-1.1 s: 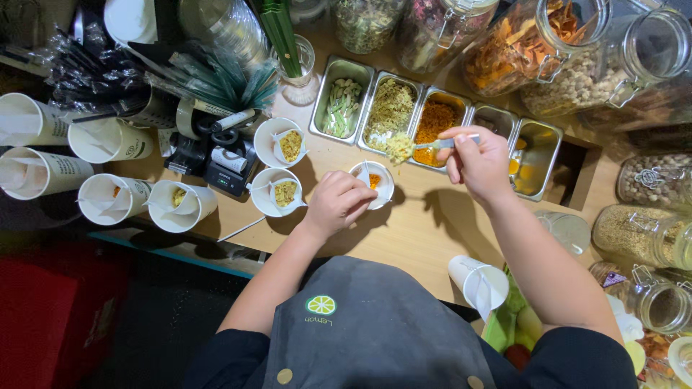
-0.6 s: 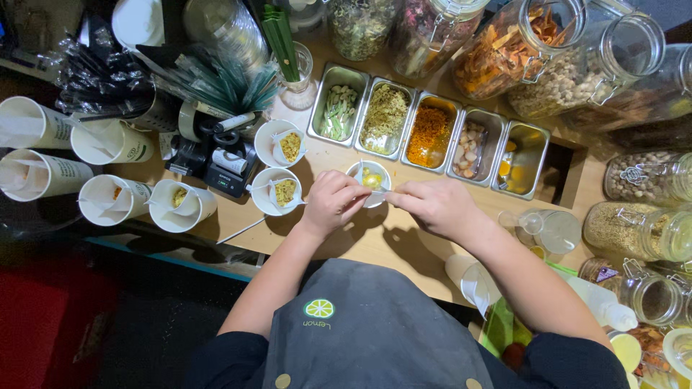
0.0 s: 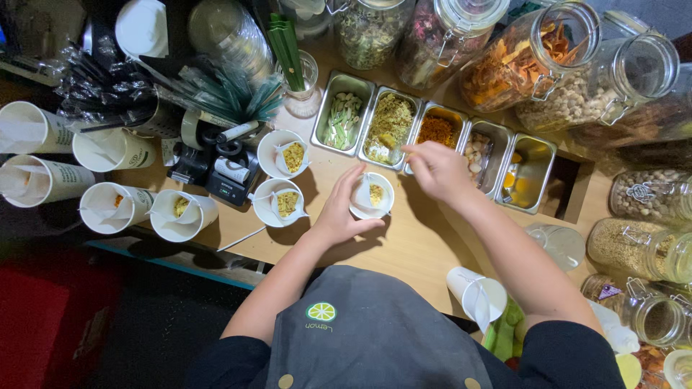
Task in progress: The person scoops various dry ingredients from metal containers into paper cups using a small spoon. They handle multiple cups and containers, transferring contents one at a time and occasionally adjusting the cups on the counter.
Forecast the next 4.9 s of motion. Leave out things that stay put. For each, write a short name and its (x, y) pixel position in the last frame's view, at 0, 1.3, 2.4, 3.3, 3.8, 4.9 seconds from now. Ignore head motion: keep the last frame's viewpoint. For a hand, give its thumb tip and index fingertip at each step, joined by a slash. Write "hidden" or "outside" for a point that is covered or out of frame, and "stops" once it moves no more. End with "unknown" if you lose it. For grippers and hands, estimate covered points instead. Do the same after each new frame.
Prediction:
small metal spoon: (405, 149) (388, 155) (394, 172) (385, 148) (401, 134) (420, 129)
white paper cup with filter bag: (371, 196) (367, 193) (368, 165) (360, 196) (363, 188) (336, 237)
left hand: (382, 224)/(359, 169) (379, 215)/(360, 176) (382, 181)/(358, 143) (368, 219)/(351, 178) (373, 214)/(356, 167) (350, 258)/(329, 215)
right hand: (414, 160)/(406, 153) (389, 157)/(384, 158) (417, 189)/(396, 179) (390, 149)/(382, 146) (410, 127)/(403, 130) (440, 126)/(429, 124)

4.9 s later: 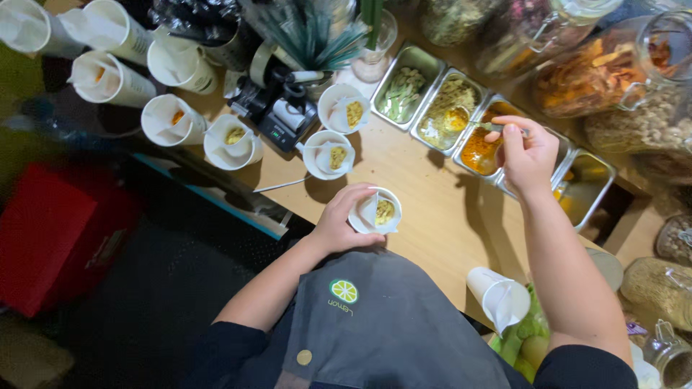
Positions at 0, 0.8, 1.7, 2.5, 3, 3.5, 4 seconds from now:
small metal spoon: (486, 125) (465, 127) (482, 129) (483, 145) (458, 115) (440, 134) (434, 138)
white paper cup with filter bag: (375, 212) (280, 167) (275, 183) stops
white paper cup with filter bag: (500, 297) (500, 297) (500, 297) (442, 253) (402, 199) (403, 189) (392, 177)
left hand: (381, 237)/(372, 189) (307, 184)/(266, 153) (388, 289)/(397, 258) (428, 275)/(448, 227) (400, 223)/(393, 169) (398, 215)/(397, 167) (397, 208)/(378, 151)
right hand: (509, 127)/(497, 122) (482, 122)/(472, 121) (502, 130)/(490, 125) (497, 151)/(490, 142) (463, 123)/(458, 119) (441, 133)/(441, 137) (437, 155)/(438, 142)

